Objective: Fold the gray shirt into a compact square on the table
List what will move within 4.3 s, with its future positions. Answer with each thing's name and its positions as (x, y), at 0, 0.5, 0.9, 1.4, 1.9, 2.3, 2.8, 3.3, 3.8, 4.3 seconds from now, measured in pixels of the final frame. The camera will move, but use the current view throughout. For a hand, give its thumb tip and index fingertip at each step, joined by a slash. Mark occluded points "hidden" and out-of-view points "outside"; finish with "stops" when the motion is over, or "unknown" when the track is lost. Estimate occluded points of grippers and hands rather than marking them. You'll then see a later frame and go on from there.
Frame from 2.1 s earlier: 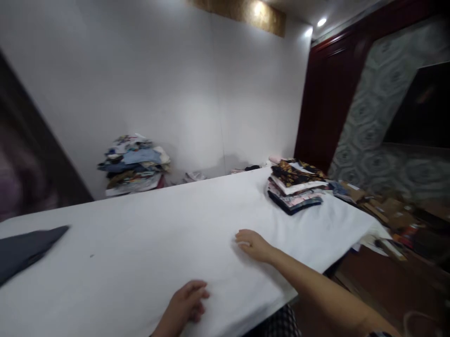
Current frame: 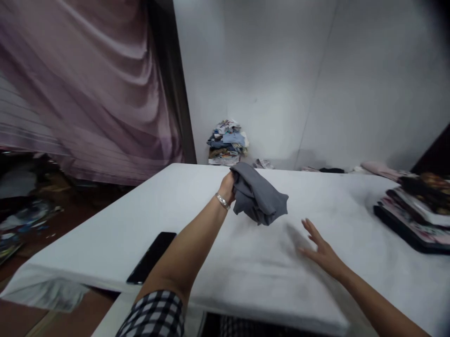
gray long-sleeved shirt: (257, 195) (306, 217) (305, 234) (303, 233) (302, 239) (310, 238) (314, 239) (310, 211) (320, 209) (330, 217)
left hand: (239, 166)/(246, 168) (254, 171)/(265, 173) (300, 240)/(285, 222) (261, 206)/(264, 206) (236, 220)/(227, 216) (236, 227)/(236, 223) (294, 225)/(292, 218) (277, 162)/(275, 158) (286, 234)/(286, 219) (249, 239)/(250, 237)
right hand: (301, 246)/(305, 219) (308, 204)/(299, 199) (306, 225)/(301, 222) (321, 222)/(313, 220) (335, 235)/(332, 232) (341, 237)/(341, 228) (337, 252)/(340, 228) (348, 220)/(354, 204) (333, 237)/(332, 222) (371, 241)/(364, 237)

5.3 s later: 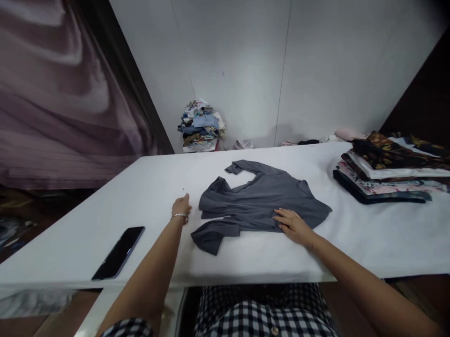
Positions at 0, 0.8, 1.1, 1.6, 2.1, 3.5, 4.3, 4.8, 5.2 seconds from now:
gray long-sleeved shirt: (262, 199) (253, 208) (249, 212) (245, 208) (250, 203) (251, 205) (246, 194) (246, 191) (248, 190)
left hand: (190, 194)/(190, 198) (202, 191)/(198, 190) (214, 187)/(212, 183) (203, 180)/(199, 176) (205, 245)/(203, 231) unknown
right hand: (281, 224)/(271, 219) (273, 193)/(268, 190) (258, 179)/(254, 174) (250, 184)/(249, 178) (285, 231)/(280, 221) (298, 230)/(290, 219) (297, 186)/(296, 185) (304, 198)/(302, 199) (306, 196)/(306, 198)

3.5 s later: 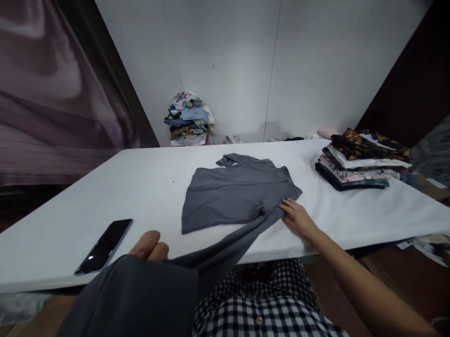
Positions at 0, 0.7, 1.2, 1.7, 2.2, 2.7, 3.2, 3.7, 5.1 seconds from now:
gray long-sleeved shirt: (243, 195) (238, 184) (238, 181) (240, 180) (241, 184) (243, 187) (241, 190) (235, 189) (244, 191)
right hand: (285, 215)/(278, 206) (284, 176)/(283, 175) (290, 186)/(288, 188) (292, 185)/(292, 187) (289, 185)/(292, 189) (296, 191)/(297, 193) (251, 187)/(249, 186) (251, 161)/(251, 159) (262, 208)/(258, 197)

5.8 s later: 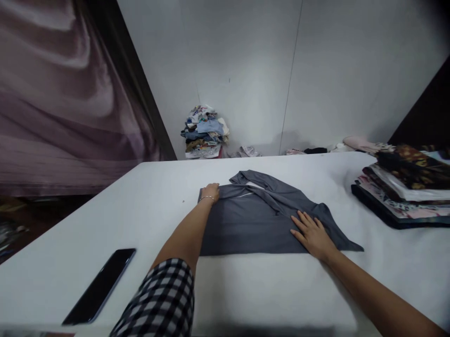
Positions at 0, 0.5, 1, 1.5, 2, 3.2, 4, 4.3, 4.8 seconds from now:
gray long-sleeved shirt: (259, 220) (252, 219) (256, 213) (262, 217) (263, 219) (267, 216) (270, 227) (271, 227) (267, 229)
left hand: (218, 190)/(219, 186) (219, 175)/(220, 174) (209, 161)/(206, 160) (194, 214)/(198, 213) (197, 215)/(200, 211) (201, 211)/(200, 217) (193, 243)/(194, 230) (196, 241)/(194, 233) (222, 244)/(219, 228)
right hand: (292, 231)/(291, 217) (297, 222)/(295, 210) (309, 196)/(304, 195) (329, 224)/(320, 220) (329, 235)/(317, 227) (326, 233)/(331, 219) (348, 248)/(342, 235) (344, 242)/(343, 232) (302, 247)/(295, 228)

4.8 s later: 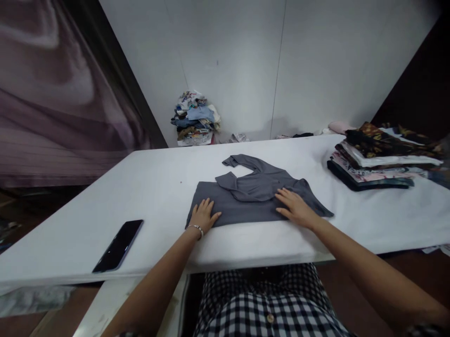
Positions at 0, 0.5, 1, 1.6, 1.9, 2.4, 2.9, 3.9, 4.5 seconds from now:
left hand: (218, 212)/(214, 201) (223, 191)/(229, 184) (222, 163)/(224, 160) (209, 162)/(208, 160) (206, 207)/(207, 210) (194, 214)/(202, 211) (194, 218)/(201, 216) (225, 217)/(226, 210) (219, 225)/(219, 215)
right hand: (281, 208)/(277, 196) (278, 214)/(276, 201) (288, 193)/(286, 181) (292, 180)/(285, 175) (301, 199)/(293, 195) (302, 208)/(294, 199) (311, 208)/(302, 205) (309, 198)/(308, 198) (282, 213)/(278, 200)

